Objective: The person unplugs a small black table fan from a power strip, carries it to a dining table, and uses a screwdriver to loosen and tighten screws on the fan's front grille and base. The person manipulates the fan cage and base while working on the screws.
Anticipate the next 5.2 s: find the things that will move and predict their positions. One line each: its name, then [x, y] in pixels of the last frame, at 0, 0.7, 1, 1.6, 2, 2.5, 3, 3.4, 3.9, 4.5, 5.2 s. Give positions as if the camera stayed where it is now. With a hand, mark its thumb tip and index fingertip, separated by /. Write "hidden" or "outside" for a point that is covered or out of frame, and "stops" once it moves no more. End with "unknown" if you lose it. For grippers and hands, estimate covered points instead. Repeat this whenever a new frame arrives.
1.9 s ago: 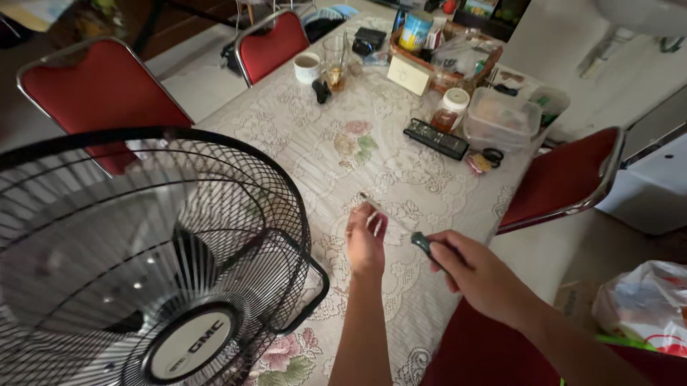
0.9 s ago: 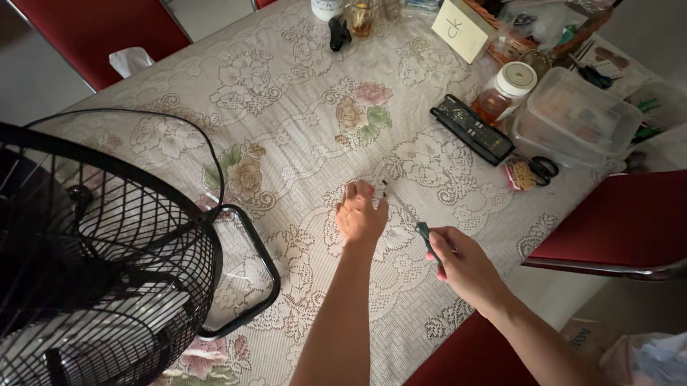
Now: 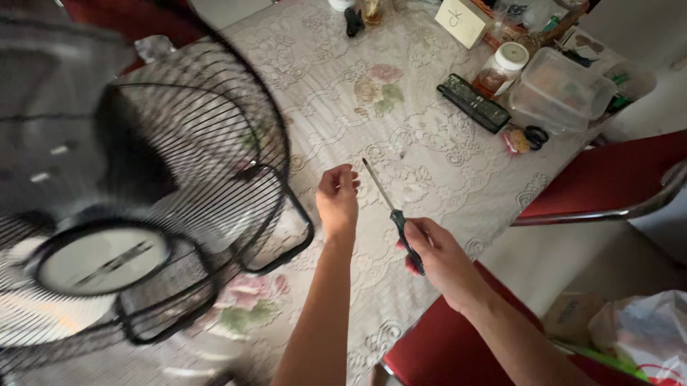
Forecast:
green-handled screwdriver: [395, 216] [296, 319] [286, 323] [286, 347] [198, 378] outside outside outside outside outside outside
left hand: [347, 169]/[350, 169] [251, 259]/[252, 248] [247, 260]/[243, 249] [164, 301]/[168, 291] [133, 312]/[140, 301] [139, 310]/[148, 303] [137, 311]/[147, 305] [139, 310]/[146, 306] [140, 309]/[148, 306] [122, 312]/[136, 314] [124, 310]/[138, 312]
right hand: [409, 226]/[397, 236] [304, 339]/[300, 331] [295, 338]/[293, 334] [299, 359]/[295, 364] outside outside outside outside outside outside outside

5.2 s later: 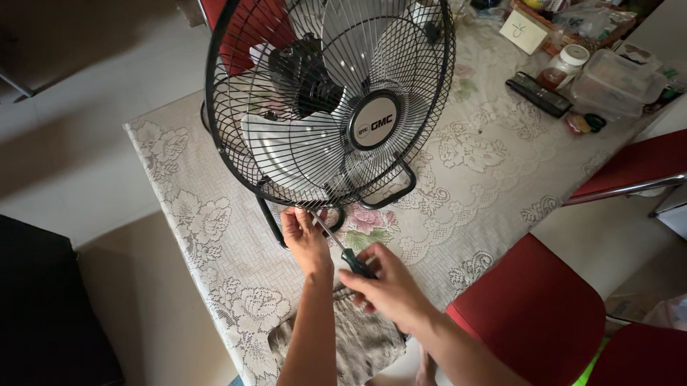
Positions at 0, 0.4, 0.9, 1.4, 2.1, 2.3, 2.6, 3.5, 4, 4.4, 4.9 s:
right hand: [344, 272]/[356, 268] [343, 263]/[344, 270] [345, 269]/[346, 272] [350, 263]/[345, 268] [342, 270]/[352, 260] [350, 264]/[347, 263] [336, 276]/[348, 259] [335, 263]/[345, 255] [332, 270]/[346, 255] [330, 268]/[348, 253] [336, 273]/[347, 258]

